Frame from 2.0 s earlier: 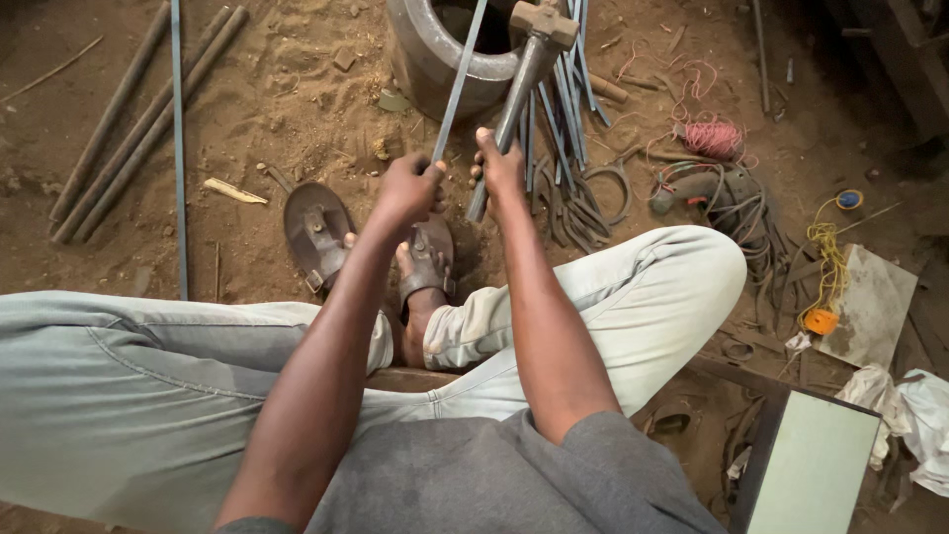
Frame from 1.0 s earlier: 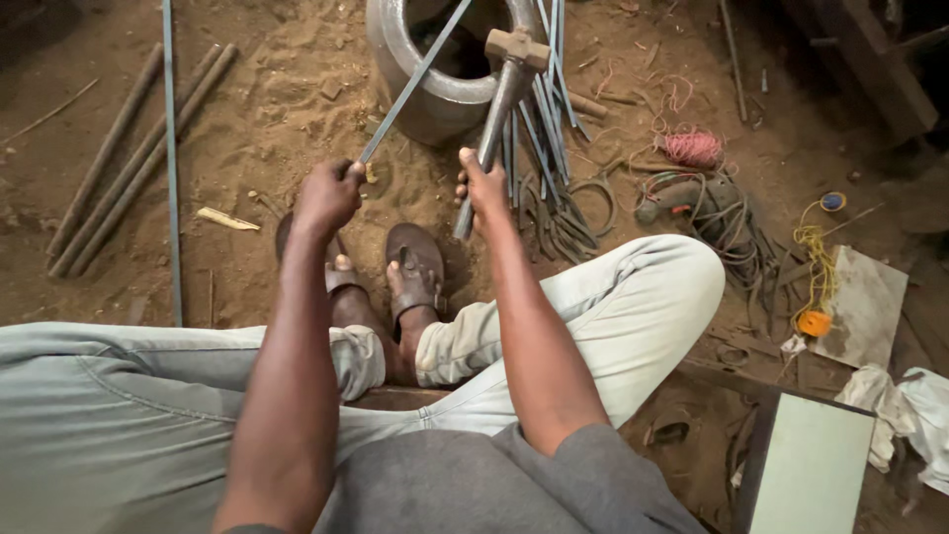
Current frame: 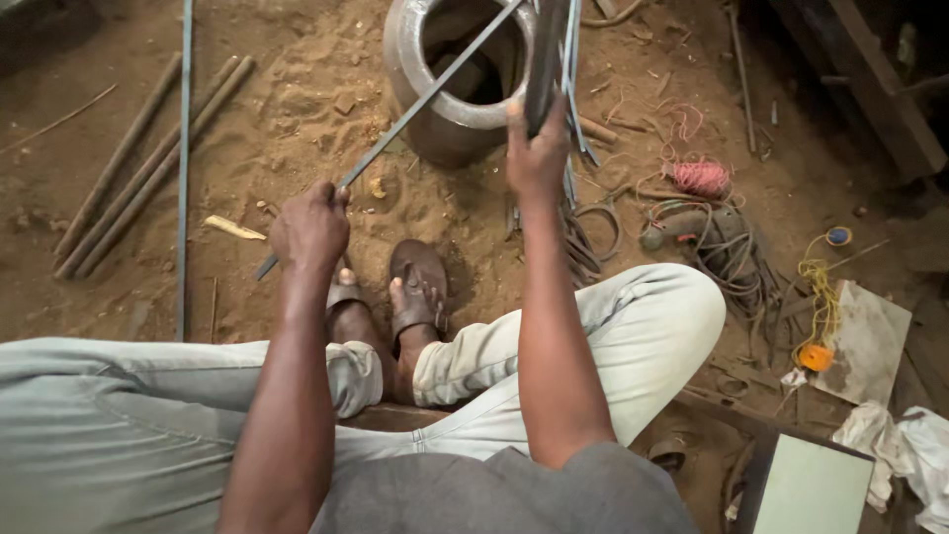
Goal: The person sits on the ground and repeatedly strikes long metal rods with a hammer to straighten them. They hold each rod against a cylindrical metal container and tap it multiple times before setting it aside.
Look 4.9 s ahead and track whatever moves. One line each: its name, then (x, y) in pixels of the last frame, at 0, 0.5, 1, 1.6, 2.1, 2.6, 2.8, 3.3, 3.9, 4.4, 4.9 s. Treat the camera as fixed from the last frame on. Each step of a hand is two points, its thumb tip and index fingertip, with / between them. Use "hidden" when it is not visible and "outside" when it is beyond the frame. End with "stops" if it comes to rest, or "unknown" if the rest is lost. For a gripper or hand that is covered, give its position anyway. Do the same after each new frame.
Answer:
metal-handled hammer: (543, 67) (527, 138) (522, 164) (536, 179) (538, 172) (533, 172) (529, 167) (526, 170) (513, 139) (519, 125) (521, 111)
long square steel rod: (408, 117) (408, 100) (458, 87) (469, 65) (475, 78) (463, 80) (470, 75) (486, 76) (494, 54) (497, 70) (482, 70)
left hand: (344, 188)/(333, 198) (351, 196)/(341, 198) (400, 221)/(398, 218) (432, 240)/(426, 238) (437, 246)/(436, 245) (430, 241)/(432, 246) (433, 239)/(438, 243) (455, 226)/(469, 217) (497, 166)/(510, 155) (499, 165)/(521, 150) (490, 160)/(516, 149)
right hand: (513, 104)/(540, 83) (503, 184)/(527, 182) (493, 207)/(504, 211) (527, 211)/(513, 210) (508, 207)/(508, 211) (505, 204)/(506, 213) (498, 206)/(505, 214) (493, 216)/(504, 219) (481, 231)/(478, 223) (479, 219)/(480, 199) (478, 219)/(476, 197)

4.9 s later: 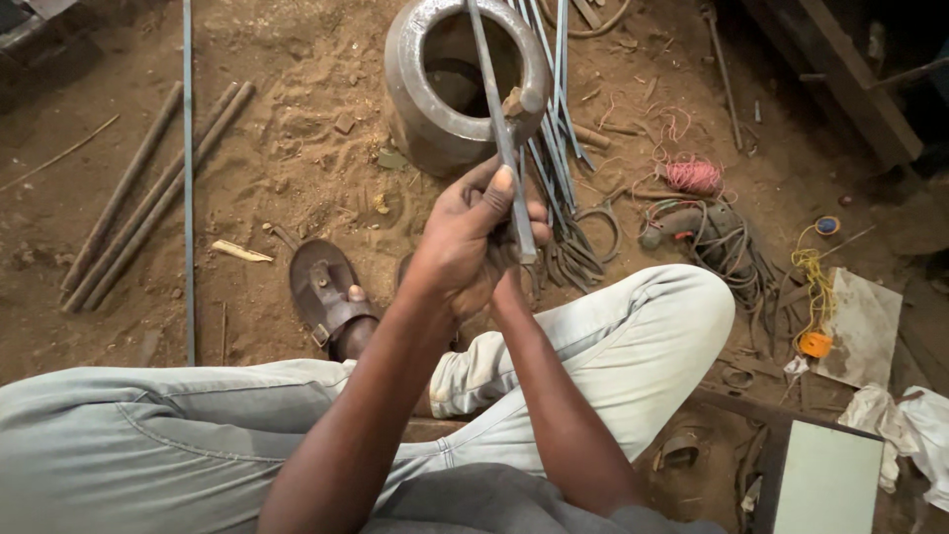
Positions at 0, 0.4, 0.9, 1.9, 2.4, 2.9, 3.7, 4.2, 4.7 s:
metal-handled hammer: (517, 126) (519, 125) (520, 119) (511, 111) (476, 135) (490, 154) (472, 192) (459, 158) (471, 183)
long square steel rod: (491, 89) (489, 95) (488, 97) (492, 99) (507, 81) (534, 74) hidden hidden hidden
long square steel rod: (188, 185) (188, 185) (188, 185) (188, 185) (188, 185) (188, 185) (188, 185) (188, 185) (192, 214)
left hand: (501, 171)/(523, 160) (482, 162)/(515, 141) (482, 159)/(511, 142) (504, 164)/(506, 152) (518, 163)/(513, 145) (540, 126)/(546, 130) (589, 171)/(575, 166) (568, 177)/(585, 160) (194, 247)/(180, 252)
right hand: (481, 231)/(477, 210) (478, 226)/(482, 215) (481, 218)/(478, 210) (464, 248)/(473, 226) (453, 255)/(458, 264) (457, 253)/(494, 214) (449, 248)/(478, 232) (441, 247)/(476, 232) (443, 231)/(458, 232)

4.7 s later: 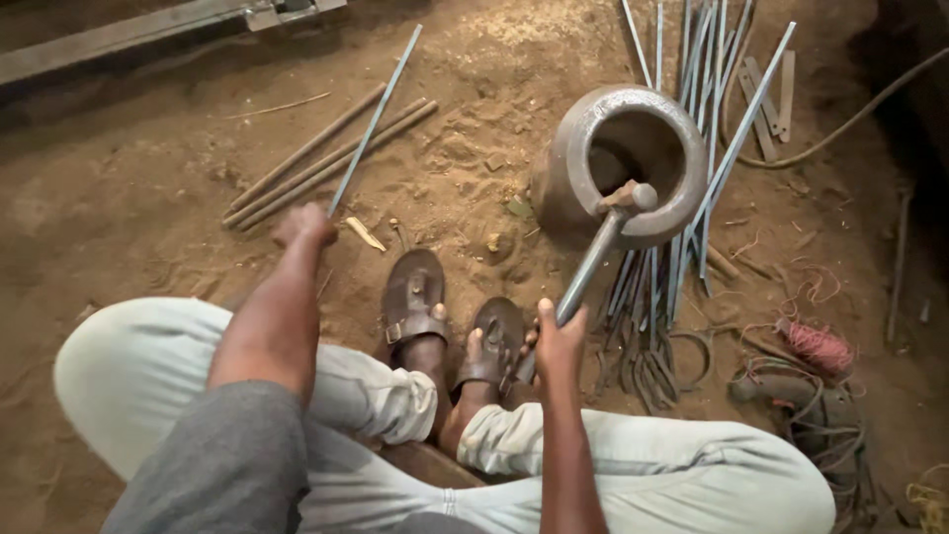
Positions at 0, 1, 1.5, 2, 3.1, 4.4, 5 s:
metal-handled hammer: (590, 267) (595, 268) (592, 268) (612, 266) (857, 203) (741, 168) (720, 243)
long square steel rod: (341, 190) (375, 161) (484, 133) (489, 216) (459, 214) (465, 206) (476, 223)
left hand: (330, 217)/(318, 216) (372, 152)/(378, 166) (478, 152)/(471, 147) (474, 228)/(467, 224) (442, 222)/(429, 227) (445, 216)/(429, 221) (451, 234)/(435, 260)
right hand: (543, 301)/(556, 306) (548, 302)/(567, 301) (549, 303)/(580, 305) (565, 302)/(575, 311) (771, 256)/(759, 247) (726, 197)/(717, 210) (679, 269)/(670, 281)

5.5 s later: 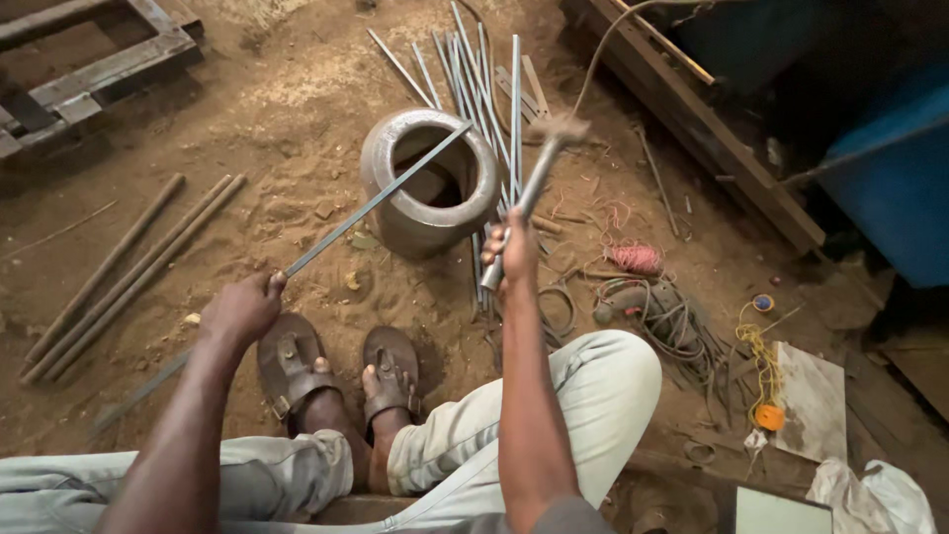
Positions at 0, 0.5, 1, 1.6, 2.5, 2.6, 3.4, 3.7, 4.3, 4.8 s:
metal-handled hammer: (531, 190) (529, 128) (491, 215) (490, 213) (485, 159) (489, 172) (557, 93) (520, 158) (478, 241) (461, 238)
long square steel rod: (297, 266) (293, 259) (296, 273) (299, 284) (301, 284) (298, 282) (273, 272) (270, 280) (340, 255) (437, 209)
left hand: (280, 282)/(271, 291) (278, 266)/(266, 281) (283, 278)/(272, 311) (288, 287)/(278, 323) (284, 290)/(269, 327) (283, 288)/(269, 322) (270, 281)/(251, 293) (265, 283)/(247, 296) (336, 270)/(324, 276) (411, 304)/(400, 302)
right hand: (519, 212)/(508, 221) (508, 156)/(519, 150) (477, 243)/(481, 253) (473, 242)/(475, 248) (481, 190)/(479, 209) (482, 200)/(478, 219) (512, 148)/(520, 144) (503, 182)/(500, 194) (454, 269)/(457, 280) (444, 280)/(446, 287)

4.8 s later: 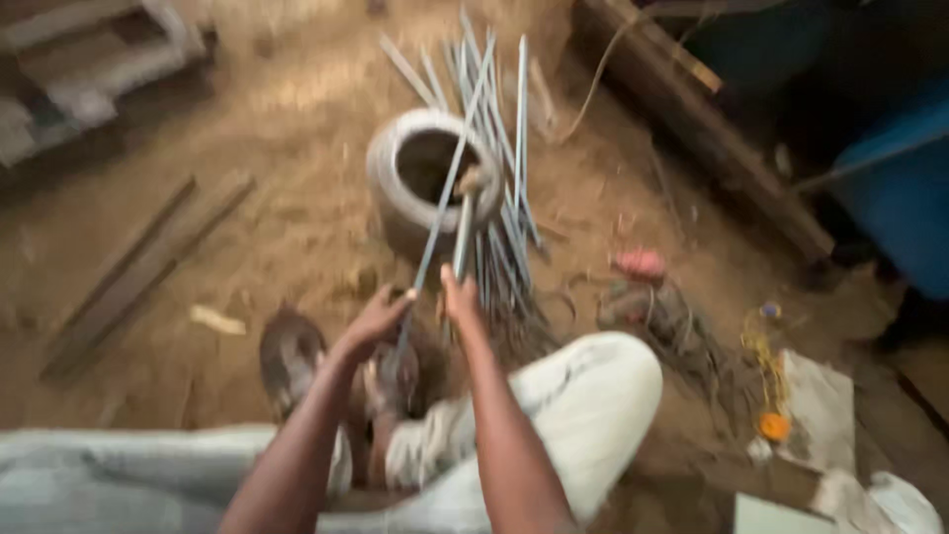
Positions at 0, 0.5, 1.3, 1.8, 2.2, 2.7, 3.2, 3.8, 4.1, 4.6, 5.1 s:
metal-handled hammer: (464, 237) (458, 240) (452, 239) (451, 238) (453, 238) (500, 181) (490, 193) (470, 199) (456, 244) (442, 251) (439, 252)
long square steel rod: (442, 208) (438, 212) (433, 200) (439, 183) (440, 166) (437, 164) (428, 160) (437, 177) (439, 171) (433, 182) (426, 204)
left hand: (413, 299)/(403, 297) (405, 331)/(405, 337) (397, 307)/(418, 315) (409, 278)/(421, 284) (409, 263)/(403, 271) (405, 256)/(401, 270) (396, 253)/(394, 268) (390, 274)/(388, 287) (385, 286)/(385, 302) (386, 303)/(383, 306) (387, 302)/(391, 313)
right hand: (446, 278)/(448, 285) (438, 270)/(441, 282) (433, 272)/(434, 284) (432, 271)/(432, 282) (433, 270)/(438, 277) (464, 231)/(468, 218) (477, 226)/(470, 240) (453, 244)/(456, 258) (434, 279)/(444, 296) (423, 284)/(430, 300) (426, 277)/(425, 291)

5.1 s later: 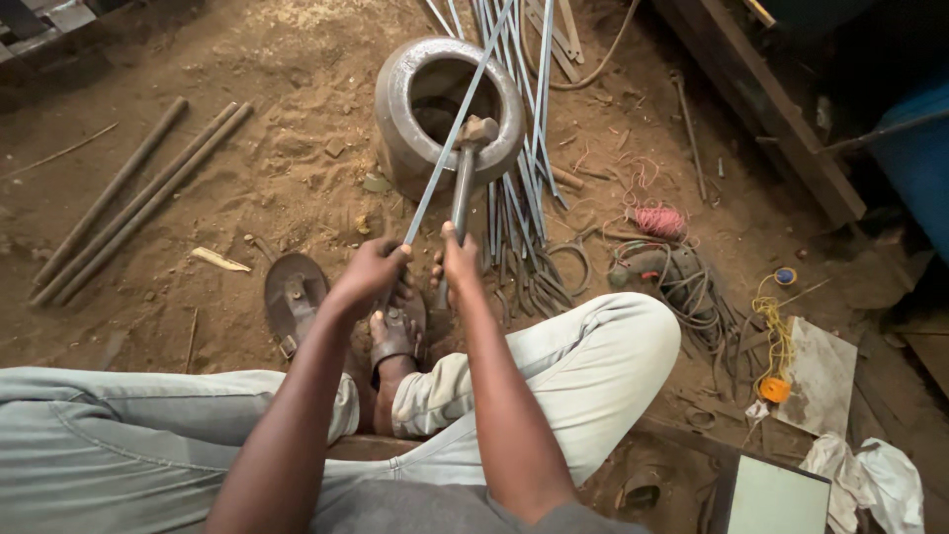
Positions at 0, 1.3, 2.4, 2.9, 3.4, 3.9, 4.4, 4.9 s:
metal-handled hammer: (461, 196) (454, 196) (527, 105) (473, 183) (460, 192) (459, 197) (459, 200) (450, 195)
left hand: (409, 247)/(412, 258) (397, 251)/(419, 265) (397, 249)/(391, 265) (395, 251)/(391, 264) (430, 395)/(461, 338) (458, 343)/(473, 299) (463, 347)/(487, 299) (449, 334)/(484, 289)
right hand: (447, 222)/(446, 236) (438, 224)/(435, 236) (484, 163)/(486, 166) (454, 226)/(462, 239) (441, 229)/(450, 244) (432, 233)/(436, 239) (426, 237)/(432, 241) (415, 239)/(436, 241)

